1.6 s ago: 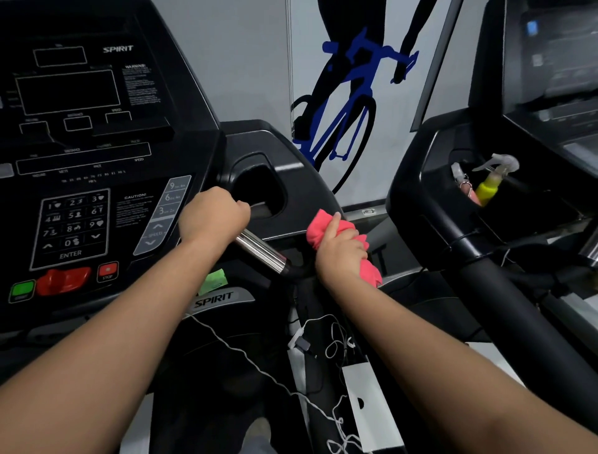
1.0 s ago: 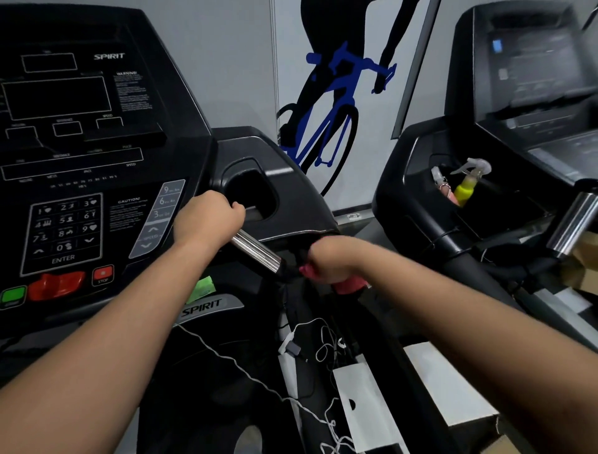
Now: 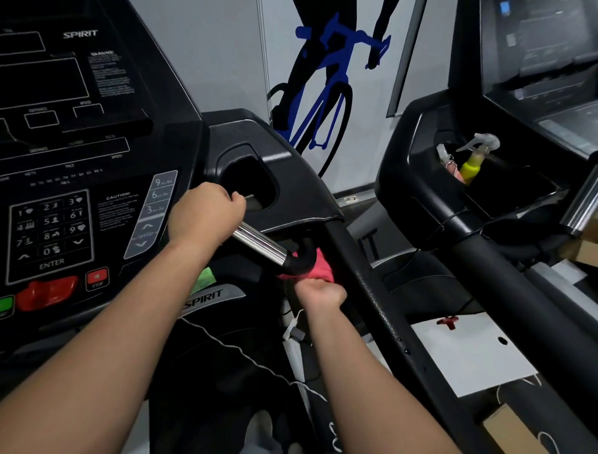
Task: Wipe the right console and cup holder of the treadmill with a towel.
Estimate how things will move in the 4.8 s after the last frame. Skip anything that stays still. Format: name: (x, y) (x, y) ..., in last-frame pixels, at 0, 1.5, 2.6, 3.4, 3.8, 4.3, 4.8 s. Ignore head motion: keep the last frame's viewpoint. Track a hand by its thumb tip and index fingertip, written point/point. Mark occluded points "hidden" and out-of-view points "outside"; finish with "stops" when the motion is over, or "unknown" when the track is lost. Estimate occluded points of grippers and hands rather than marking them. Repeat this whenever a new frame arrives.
pink towel: (316, 268) (332, 228) (329, 225) (331, 230) (341, 241) (330, 240) (337, 238)
right hand: (304, 265)/(314, 273) (315, 254)/(322, 241) (321, 231)/(329, 229) (321, 258)/(337, 235) (325, 256)/(331, 254) (329, 273)/(345, 224) (343, 263)/(353, 233)

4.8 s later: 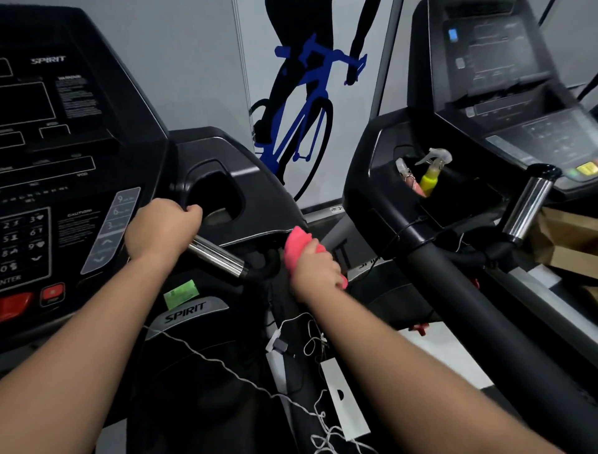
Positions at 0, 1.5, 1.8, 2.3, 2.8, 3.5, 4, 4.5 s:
pink towel: (301, 249) (304, 245) (301, 255) (302, 255) (302, 251) (312, 268) (309, 264) (311, 270)
right hand: (305, 273)/(317, 244) (287, 242)/(304, 250) (291, 271)/(305, 236) (287, 273)/(312, 239) (289, 270)/(316, 244) (300, 286)/(314, 265) (296, 289)/(313, 256) (297, 289)/(305, 282)

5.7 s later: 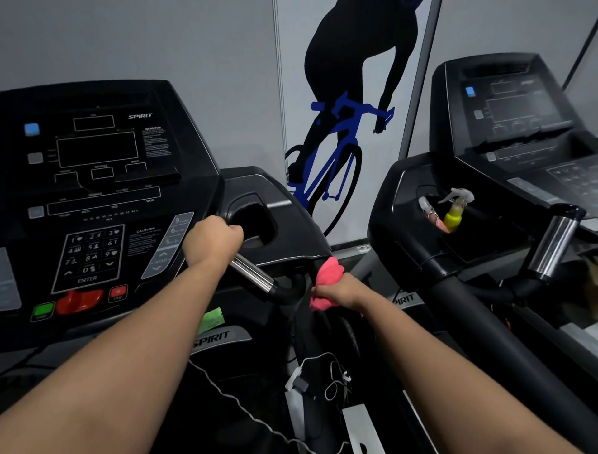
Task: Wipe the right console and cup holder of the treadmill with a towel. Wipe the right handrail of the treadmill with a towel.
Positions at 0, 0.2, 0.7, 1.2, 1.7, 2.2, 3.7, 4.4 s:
pink towel: (326, 280) (330, 287) (330, 287) (329, 283) (329, 283) (333, 292) (335, 305) (331, 299)
left hand: (226, 228)/(224, 243) (227, 228)/(224, 245) (224, 226)/(226, 243) (229, 237)/(225, 234) (233, 237)/(215, 236) (233, 239)/(213, 236) (238, 250)/(226, 229) (292, 299)/(279, 279)
right hand: (313, 293)/(320, 292) (320, 311)/(324, 302) (318, 309)/(324, 299) (319, 302)/(323, 303) (316, 305)/(324, 307) (320, 310)/(332, 302) (327, 338)/(355, 301) (325, 337)/(354, 294)

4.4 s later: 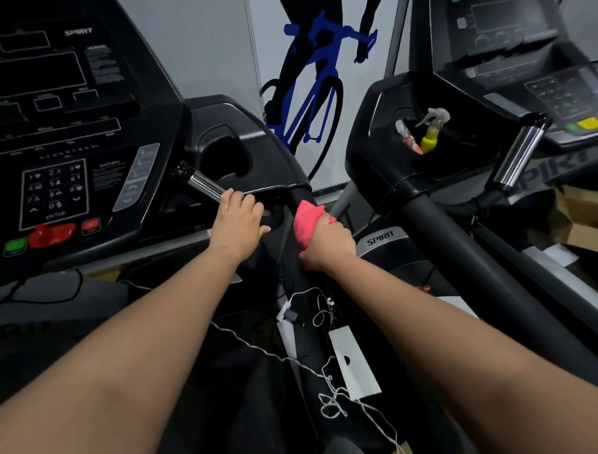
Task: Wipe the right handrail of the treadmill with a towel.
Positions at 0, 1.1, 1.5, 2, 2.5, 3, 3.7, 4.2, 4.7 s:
pink towel: (307, 223) (322, 250) (322, 240) (324, 247) (327, 248) (345, 256) (328, 237) (336, 263) (326, 242)
left hand: (269, 224)/(255, 206) (254, 224)/(254, 206) (258, 228)/(254, 206) (323, 223)/(302, 230) (326, 230)/(304, 230) (322, 229)/(302, 226) (351, 232)/(315, 222) (362, 271)/(312, 262) (351, 247)/(324, 250)
right hand: (303, 256)/(330, 216) (320, 285)/(345, 238) (310, 256)/(320, 252) (314, 273)/(333, 251) (316, 286)/(347, 245) (331, 250)/(328, 282) (352, 240)/(350, 228) (348, 243)/(348, 256) (350, 241)/(343, 256)

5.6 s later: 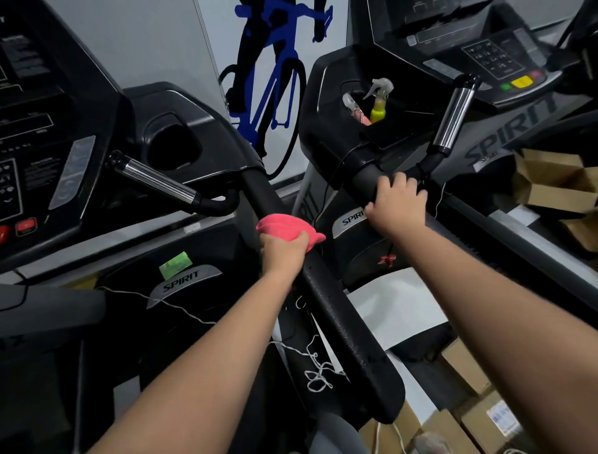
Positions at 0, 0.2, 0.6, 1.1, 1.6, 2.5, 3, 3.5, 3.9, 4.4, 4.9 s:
pink towel: (289, 230) (295, 241) (288, 229) (290, 229) (306, 256) (303, 249) (325, 294) (342, 298) (329, 278) (362, 324) (367, 347)
left hand: (308, 230)/(268, 235) (321, 242)/(280, 246) (313, 230)/(276, 233) (304, 226)/(256, 217) (322, 250)/(268, 247) (336, 255)/(322, 255) (339, 308)/(343, 291) (381, 307)/(351, 299) (364, 281)/(336, 282) (396, 326)/(363, 320) (394, 363)/(382, 347)
right hand: (372, 202)/(384, 185) (375, 209)/(388, 182) (374, 210)/(387, 180) (375, 215)/(385, 176) (374, 214)/(385, 175) (375, 214)/(386, 175) (375, 213)/(386, 176) (375, 213)/(386, 174) (376, 219)/(384, 176) stops

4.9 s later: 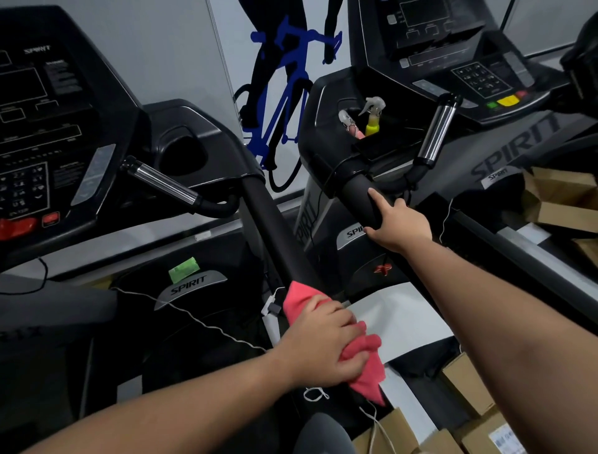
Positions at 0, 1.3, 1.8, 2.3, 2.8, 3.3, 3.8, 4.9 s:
pink towel: (341, 339) (331, 329) (320, 314) (322, 314) (310, 273) (364, 351) (318, 320) (370, 365)
left hand: (364, 353)/(357, 341) (353, 341)/(354, 326) (317, 310)/(327, 288) (354, 326)/(307, 289) (343, 296)/(323, 286) (392, 384)/(372, 367) (317, 356)/(344, 317) (386, 397)/(367, 376)

